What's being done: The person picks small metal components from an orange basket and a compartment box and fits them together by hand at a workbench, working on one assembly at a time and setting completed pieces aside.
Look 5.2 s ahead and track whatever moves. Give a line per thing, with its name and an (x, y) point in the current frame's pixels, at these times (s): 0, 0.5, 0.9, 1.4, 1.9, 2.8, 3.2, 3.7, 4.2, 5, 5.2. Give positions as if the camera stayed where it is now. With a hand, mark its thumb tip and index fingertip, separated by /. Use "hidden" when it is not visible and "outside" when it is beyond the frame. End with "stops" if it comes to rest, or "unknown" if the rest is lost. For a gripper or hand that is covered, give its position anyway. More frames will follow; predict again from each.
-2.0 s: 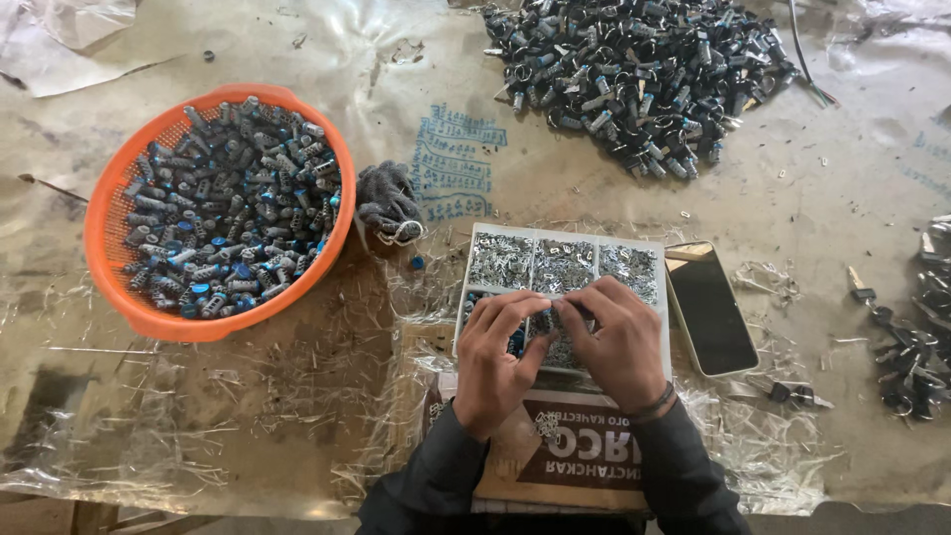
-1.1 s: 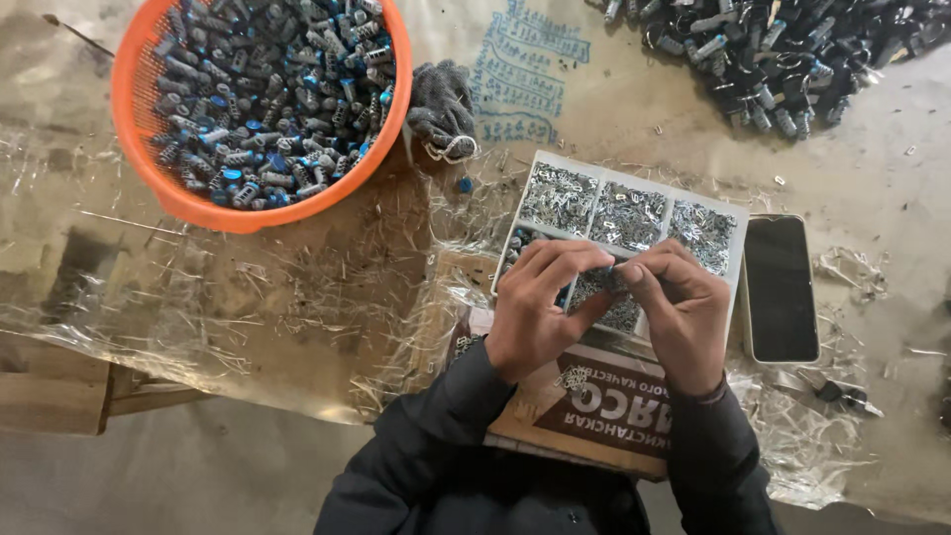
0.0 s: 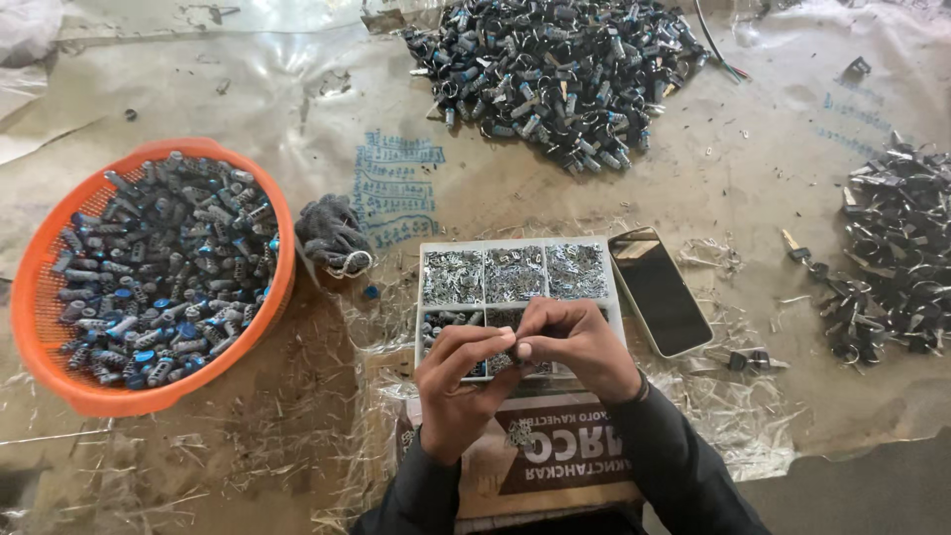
grey lock cylinder with blue cap: (513, 354) (507, 336) (516, 339) (507, 345) (498, 336) (510, 330) (508, 332) (511, 329) (510, 333) (517, 333) (517, 327)
left hand: (516, 367)/(508, 337) (512, 351)/(500, 322) (522, 351)/(509, 321) (513, 354)/(505, 325) (504, 350)/(493, 315) (515, 345)/(499, 311) stops
right hand: (520, 349)/(521, 346) (527, 327)/(531, 332) (531, 325)/(532, 330) (521, 340)/(524, 337) (510, 333)/(510, 321) (526, 340)/(520, 322) (524, 328)/(523, 317) (533, 325)/(527, 320) (530, 338)/(529, 325) (531, 329)/(531, 318) (538, 314)/(534, 301)

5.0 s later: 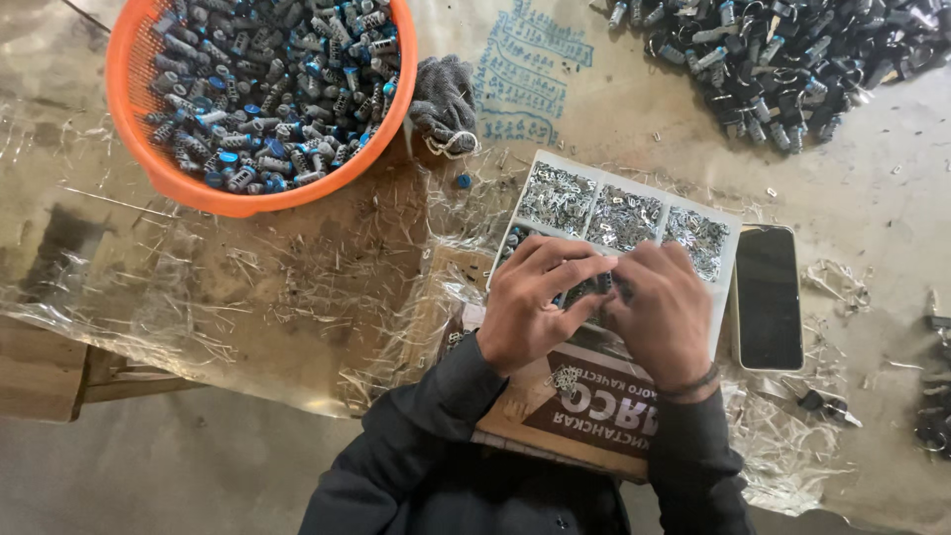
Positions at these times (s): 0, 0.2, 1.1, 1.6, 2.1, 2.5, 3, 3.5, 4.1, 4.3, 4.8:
right hand: (609, 284)/(614, 272) (630, 272)/(634, 257) (638, 274)/(647, 265) (629, 274)/(635, 262) (633, 275)/(632, 276) (635, 278)/(634, 274) (640, 279)/(639, 277) (639, 281)/(637, 278) (632, 284)/(631, 283) (642, 279)/(651, 259) (621, 280)/(624, 267)

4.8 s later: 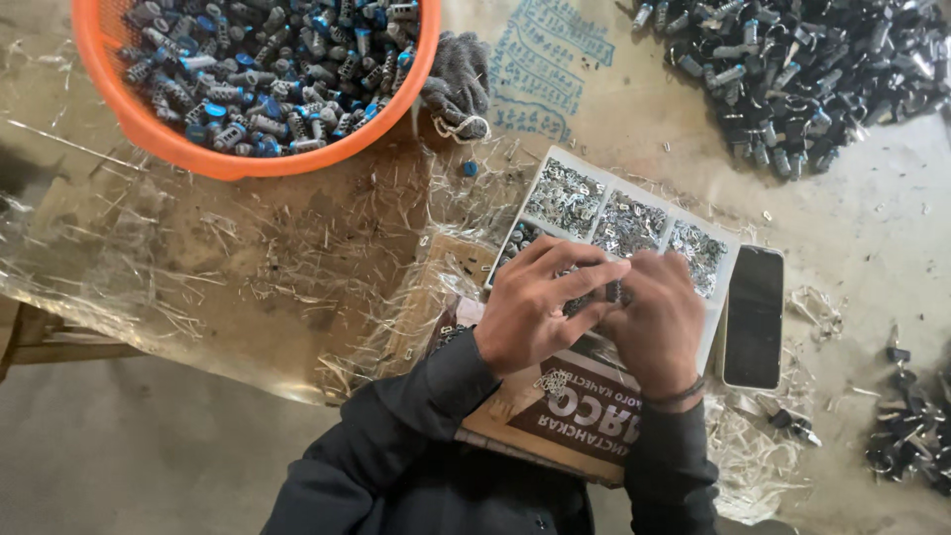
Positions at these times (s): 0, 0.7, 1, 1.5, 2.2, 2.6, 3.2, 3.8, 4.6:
grey lock cylinder with blue cap: (614, 290) (613, 289) (612, 297) (592, 296) (576, 491) (458, 401) (522, 439) (548, 460) (556, 452)
left hand: (604, 302)/(622, 262) (600, 298)/(620, 268) (587, 303)/(620, 276) (588, 314)/(590, 276) (565, 493)/(573, 454) (468, 426)/(451, 379) (520, 459)/(522, 417) (543, 480)/(551, 438) (549, 476)/(569, 439)
right hand: (616, 287)/(620, 275) (618, 301)/(629, 285) (612, 306)/(623, 290) (643, 366)/(660, 350) (600, 511)/(597, 480) (530, 468)/(562, 419) (518, 465)/(542, 416) (577, 474)/(593, 468) (570, 469)/(575, 451)

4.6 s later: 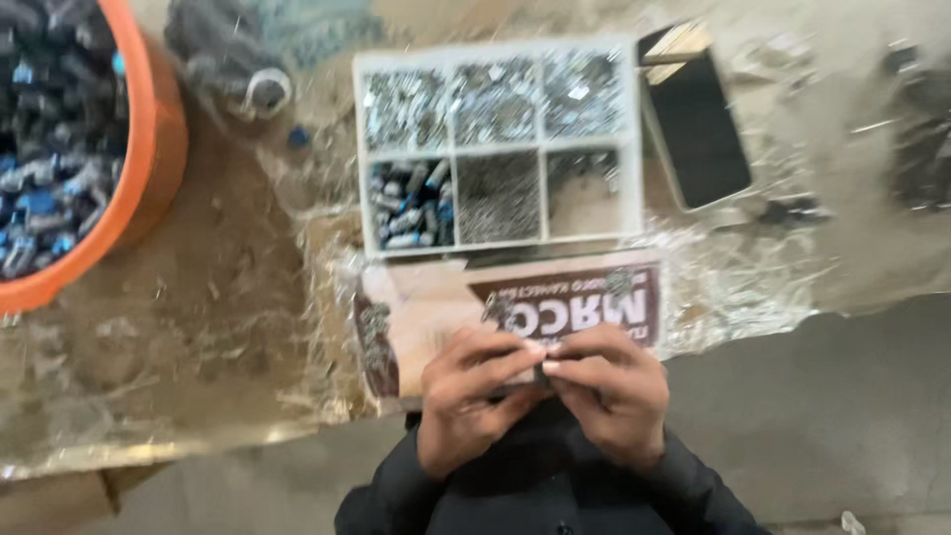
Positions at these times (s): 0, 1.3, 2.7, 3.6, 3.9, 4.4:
grey lock cylinder with blue cap: (541, 370) (441, 385) (546, 368) (547, 373) (548, 389) (491, 373)
left hand: (548, 393)/(544, 353) (460, 400)/(426, 371) (552, 394)/(539, 347) (547, 390)/(544, 357) (541, 406)/(533, 368) (500, 388)/(479, 355)
right hand: (564, 378)/(559, 360) (515, 419)/(510, 406) (565, 369)/(562, 357) (564, 368)/(568, 352) (565, 380)/(565, 352) (547, 399)/(540, 371)

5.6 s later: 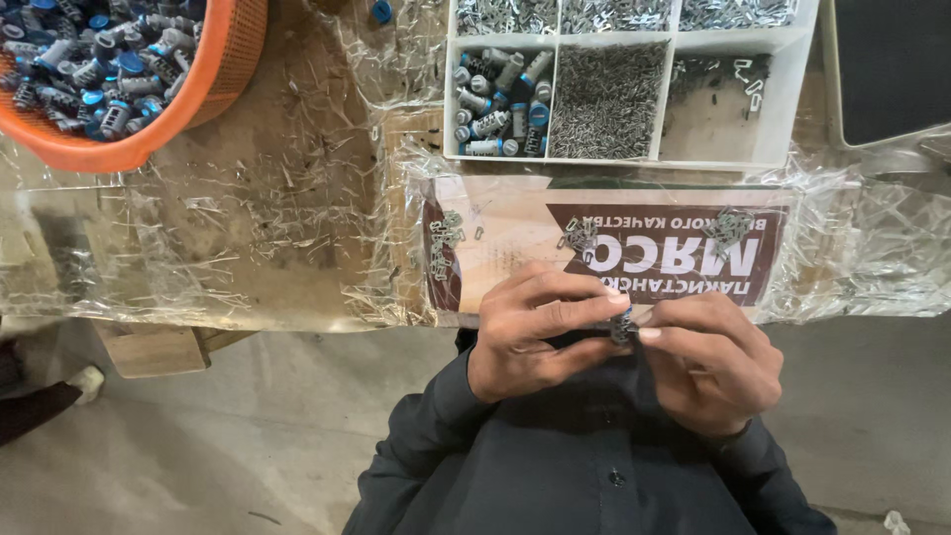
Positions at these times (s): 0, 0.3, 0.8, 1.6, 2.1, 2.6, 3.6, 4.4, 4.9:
grey lock cylinder with blue cap: (623, 327) (627, 329) (624, 329) (651, 331) (649, 335) (653, 335) (666, 331) (683, 332) (650, 329)
left hand: (616, 345)/(618, 301) (614, 345)/(623, 304) (609, 350)/(623, 305) (630, 350)/(650, 308) (631, 351)/(652, 312) (634, 350)/(654, 313) (650, 353)/(663, 309) (667, 357)/(681, 303) (637, 348)/(639, 299)
right hand: (637, 323)/(649, 325) (640, 323)/(650, 327) (645, 324)/(655, 327) (671, 322)/(685, 326) (669, 325)/(676, 331) (665, 330)/(674, 314) (706, 335)/(732, 335) (694, 325)/(711, 324) (667, 325)/(679, 304)

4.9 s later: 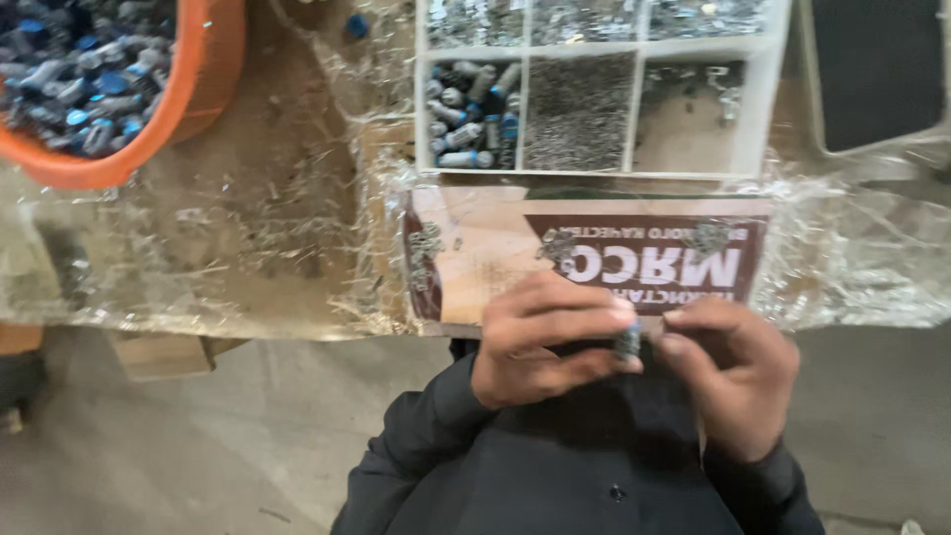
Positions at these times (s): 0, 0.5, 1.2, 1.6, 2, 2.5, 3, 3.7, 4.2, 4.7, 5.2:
grey lock cylinder with blue cap: (629, 340) (529, 303) (566, 308) (537, 304) (554, 320) (568, 340) (613, 355) (631, 347) (636, 351) (637, 358) (485, 301)
left hand: (618, 358)/(615, 311) (538, 321)/(511, 282) (574, 326)/(553, 282) (551, 324)/(521, 281) (567, 340)/(539, 298) (574, 357)/(555, 319) (612, 373)/(610, 333) (624, 365)/(630, 324) (629, 365)/(636, 326) (631, 369)/(637, 332) (505, 322)/(472, 288)
right hand: (651, 334)/(663, 313) (579, 339)/(575, 293) (642, 354)/(665, 344) (613, 360)/(602, 342) (578, 314)/(572, 291) (594, 361)/(590, 342) (746, 375)/(746, 353) (653, 351)/(666, 355) (663, 348)/(663, 349) (668, 352)/(680, 320) (554, 322)/(555, 284)

